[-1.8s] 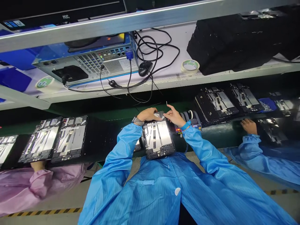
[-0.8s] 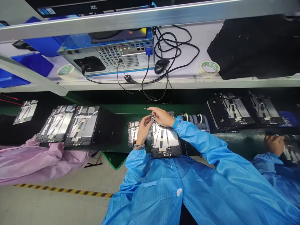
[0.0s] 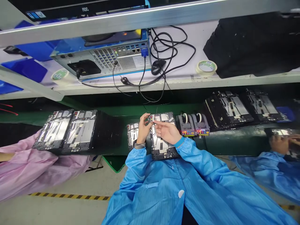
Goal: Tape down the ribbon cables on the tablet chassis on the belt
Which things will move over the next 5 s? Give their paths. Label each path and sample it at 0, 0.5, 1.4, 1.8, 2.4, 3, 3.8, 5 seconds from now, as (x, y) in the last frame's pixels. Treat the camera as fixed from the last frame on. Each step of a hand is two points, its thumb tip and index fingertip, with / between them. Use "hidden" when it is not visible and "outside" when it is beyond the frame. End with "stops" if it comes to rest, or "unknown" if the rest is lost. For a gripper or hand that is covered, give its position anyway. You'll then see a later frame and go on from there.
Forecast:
tablet chassis with ribbon cables: (165, 136) (165, 136) (165, 136) (165, 136) (144, 140) (134, 136) stops
left hand: (152, 122)/(149, 114) (152, 122)/(153, 118) (152, 121)/(154, 119) (153, 122)/(153, 117) (132, 144)/(127, 136) (128, 137)/(126, 133) (131, 132)/(130, 130) (136, 131)/(136, 130)
right hand: (160, 124)/(155, 122) (161, 121)/(155, 123) (160, 126)/(154, 122) (180, 119)/(177, 115) (164, 154)/(161, 138) (203, 147)/(201, 148) (193, 139)/(194, 139) (192, 140)/(191, 143)

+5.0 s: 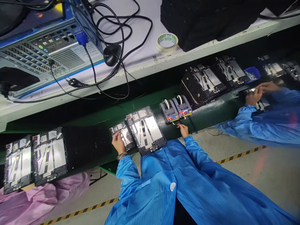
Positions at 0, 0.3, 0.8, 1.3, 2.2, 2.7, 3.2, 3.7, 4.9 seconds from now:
short white tape strip: (173, 124) (173, 124) (173, 124) (175, 125) (136, 123) (134, 123) (135, 124) (137, 122) hidden
left hand: (120, 134)/(120, 132) (120, 134)/(120, 132) (120, 135)/(120, 133) (119, 133)/(119, 132) (126, 128)/(127, 127) (129, 126)/(129, 127) (132, 126)/(129, 126) (132, 128)/(130, 126) (152, 137)/(149, 127)
right hand: (178, 123)/(178, 127) (173, 123)/(174, 122) (172, 123)/(174, 124) (176, 129)/(177, 129) (137, 126)/(141, 124) (138, 126)/(141, 124) (138, 125)/(141, 123) (143, 124)/(146, 122) (147, 121)/(148, 118)

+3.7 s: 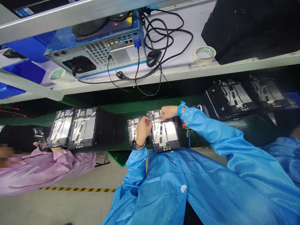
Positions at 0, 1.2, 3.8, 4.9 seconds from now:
short white tape strip: hidden hidden (210, 131) (175, 104)
short white tape strip: hidden hidden (221, 131) (179, 96)
left hand: (151, 123)/(150, 121) (168, 136)/(168, 126) (148, 120)/(146, 115) (170, 115)/(167, 106)
right hand: (163, 122)/(166, 121) (166, 121)/(167, 118) (205, 129)/(218, 125) (174, 109)/(180, 99)

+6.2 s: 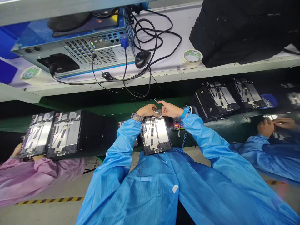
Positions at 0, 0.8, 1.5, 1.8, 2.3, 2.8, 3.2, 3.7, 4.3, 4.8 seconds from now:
short white tape strip: (156, 101) (157, 99) (164, 103) (160, 100) (138, 108) (134, 110) (136, 110) (142, 122) stops
left hand: (160, 117)/(158, 109) (160, 117)/(158, 110) (159, 115)/(158, 108) (142, 113)/(141, 105) (141, 121)/(139, 116) (143, 120)/(140, 116) (143, 120)/(139, 116) (142, 120)/(138, 113) (143, 120)/(144, 117) (142, 120)/(143, 116)
right hand: (162, 116)/(157, 104) (160, 117)/(159, 101) (160, 117)/(165, 105) (158, 117)/(161, 103) (147, 118)/(140, 109) (146, 117)/(136, 112) (146, 118)/(139, 112) (148, 129)/(143, 123) (150, 121)/(144, 121) (150, 121)/(144, 121)

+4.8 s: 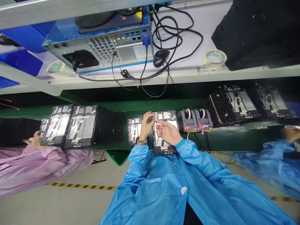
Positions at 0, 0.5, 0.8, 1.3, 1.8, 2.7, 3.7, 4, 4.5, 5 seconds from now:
tablet chassis with ribbon cables: (166, 133) (166, 133) (166, 133) (166, 133) (166, 132) (135, 132) stops
short white tape strip: hidden hidden hidden hidden hidden (188, 136) (188, 136) (188, 137) (184, 129) (157, 121)
left hand: (154, 120)/(155, 116) (155, 120)/(156, 117) (155, 120)/(156, 117) (155, 119)/(156, 117) (155, 126)/(150, 119) (128, 131)/(127, 128) (128, 132)/(125, 129) (128, 133)/(127, 131) (146, 127)/(145, 123) (152, 125)/(151, 122)
right hand: (163, 122)/(157, 121) (164, 119)/(158, 120) (163, 125)/(158, 123) (162, 125)/(155, 122) (180, 137)/(178, 130) (198, 134)/(196, 131) (197, 140)/(196, 140) (189, 133)/(189, 135) (185, 131)/(184, 133) (160, 124)/(161, 127)

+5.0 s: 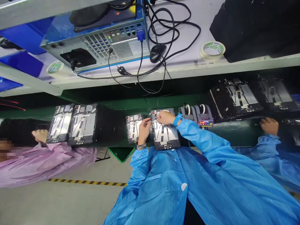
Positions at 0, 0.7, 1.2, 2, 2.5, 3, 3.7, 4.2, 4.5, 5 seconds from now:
left hand: (151, 121)/(151, 119) (154, 121)/(152, 118) (154, 122)/(152, 118) (167, 135)/(167, 126) (171, 136)/(168, 126) (170, 136)/(168, 126) (168, 134)/(167, 125) (165, 133)/(161, 123) stops
right hand: (159, 121)/(161, 123) (158, 121)/(160, 122) (162, 120)/(163, 121) (166, 120)/(167, 122) (167, 119)/(167, 120) (167, 119)/(167, 120) (164, 119)/(171, 117) (207, 131)/(207, 134) (203, 128)/(203, 130) (205, 127)/(208, 131)

